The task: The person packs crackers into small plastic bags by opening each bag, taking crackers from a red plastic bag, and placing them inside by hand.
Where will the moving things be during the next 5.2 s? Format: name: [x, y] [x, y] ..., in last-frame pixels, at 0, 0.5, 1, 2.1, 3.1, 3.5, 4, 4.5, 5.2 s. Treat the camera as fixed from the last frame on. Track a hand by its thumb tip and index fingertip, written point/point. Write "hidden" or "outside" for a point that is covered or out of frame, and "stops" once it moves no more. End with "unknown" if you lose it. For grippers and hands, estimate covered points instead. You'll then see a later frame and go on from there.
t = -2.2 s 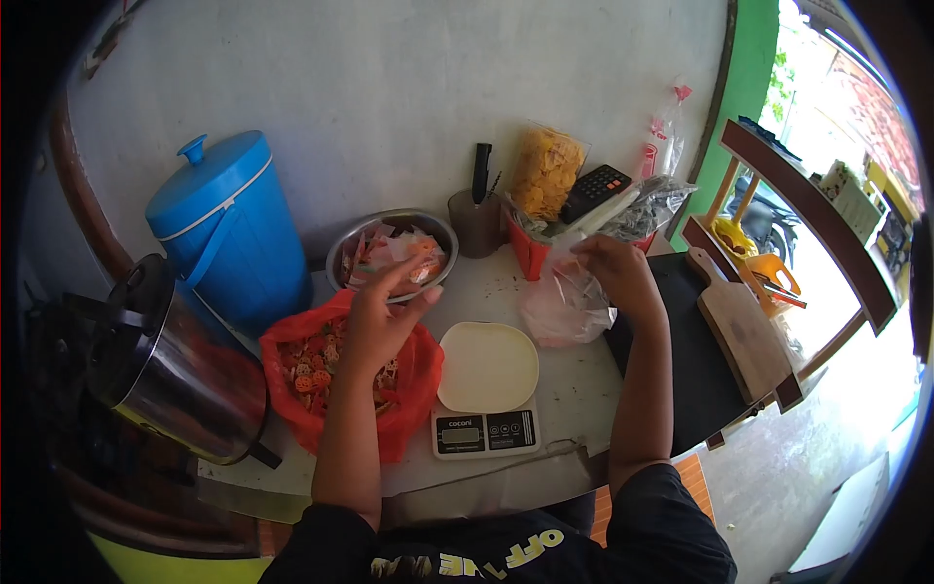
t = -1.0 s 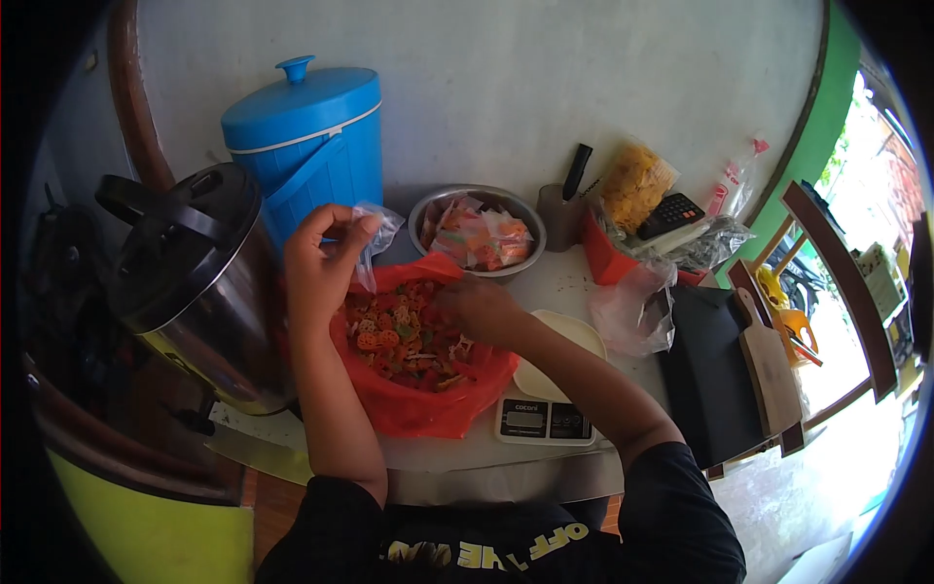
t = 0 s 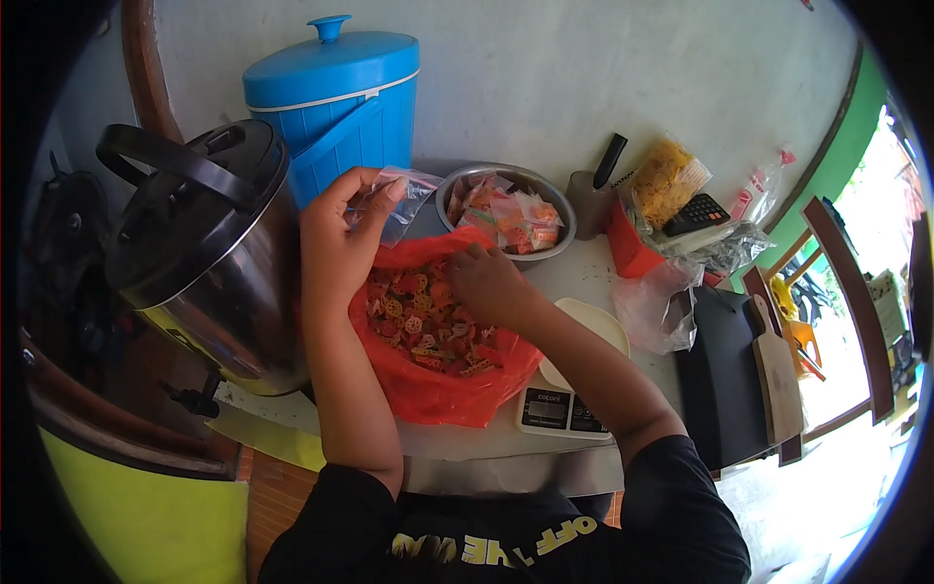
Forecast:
small clear zip bag: [404, 199] [420, 199] [420, 200] [424, 203] [426, 204] [422, 203] [429, 204] [431, 204] [479, 234]
left hand: [400, 185]/[394, 189] [414, 185]/[409, 190] [417, 184]/[412, 186] [418, 189]/[411, 189] [421, 191]/[414, 194] [420, 189]/[413, 193] [427, 194]/[420, 195] [425, 195]/[420, 192] [475, 220]/[467, 212]
right hand: [464, 296]/[460, 282] [449, 295]/[442, 282] [505, 302]/[494, 291] [427, 312]/[409, 297] [419, 331]/[405, 318] [477, 315]/[467, 299] [446, 317]/[429, 308] [442, 325]/[428, 308] [597, 300]/[588, 285]

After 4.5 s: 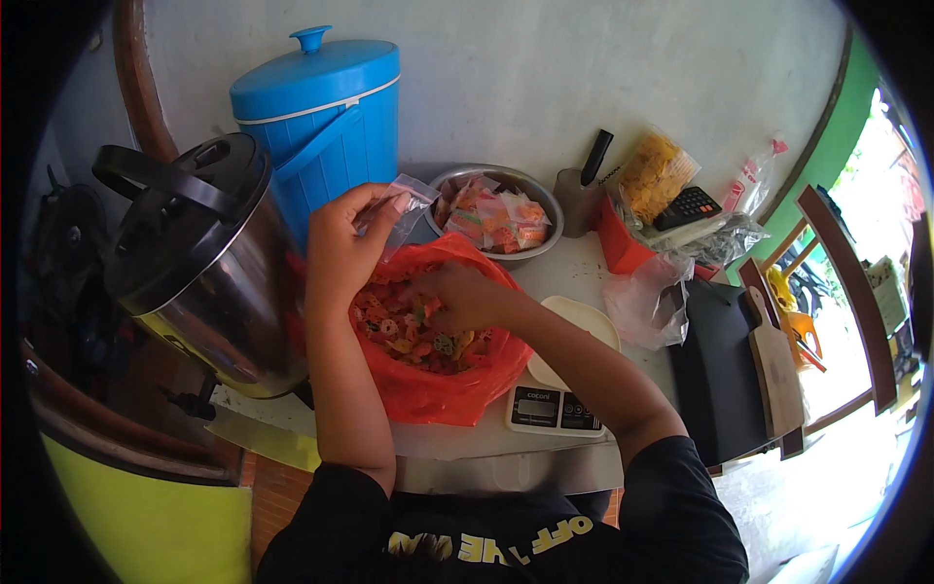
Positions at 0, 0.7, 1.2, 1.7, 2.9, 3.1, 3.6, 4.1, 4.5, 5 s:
small clear zip bag: [409, 207] [456, 234] [598, 263] [592, 289] [577, 304] [581, 303] [548, 278] [571, 288] [572, 306] [567, 302]
red round cracker: [585, 338] [585, 338] [585, 338] [585, 338] [599, 285] [580, 310] [571, 310] [561, 310] hidden hidden
pale beige wheel cracker: hidden [574, 335] [574, 335] [574, 335] [574, 335] [574, 335] [574, 335] [605, 283] [619, 282] [611, 282]
left hand: [401, 199]/[398, 196] [451, 221]/[444, 213] [600, 264]/[599, 257] [592, 292]/[585, 276] [592, 302]/[586, 282] [596, 294]/[594, 280] [548, 263]/[548, 248] [572, 268]/[569, 262] [585, 296]/[568, 283] [581, 289]/[571, 278]
right hand: [428, 326]/[414, 310] [581, 296]/[571, 281] [622, 274]/[620, 267] [612, 286]/[610, 276] [619, 293]/[620, 280] [613, 309]/[612, 296] [594, 309]/[595, 293] [608, 288]/[609, 275] [625, 294]/[628, 275] [617, 292]/[624, 278]

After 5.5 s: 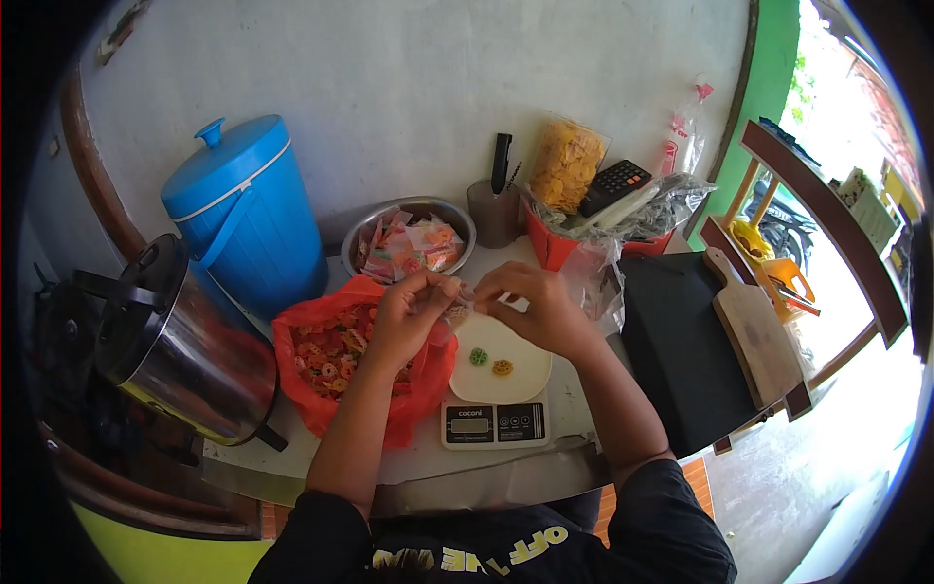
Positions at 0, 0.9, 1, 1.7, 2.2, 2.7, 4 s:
golden-brown wheel cracker: [502, 368] [502, 368] [502, 368] [502, 368] [488, 340] [467, 299] hidden
pale beige wheel cracker: [457, 314] [431, 336] [435, 340] hidden hidden hidden hidden
green wheel cracker: [479, 356] [475, 298] [493, 268] [438, 311] [431, 321] [452, 332] [470, 324]
left hand: [453, 288]/[459, 286] [445, 300]/[433, 286] [454, 307]/[441, 291] [436, 284]/[432, 276] [447, 299]/[431, 288] [464, 309]/[453, 294] [462, 301]/[448, 303]
right hand: [483, 306]/[484, 295] [482, 310]/[484, 292] [495, 283]/[506, 267] [500, 341]/[493, 325] [496, 332]/[491, 317] [486, 307]/[482, 290] [480, 307]/[483, 289]

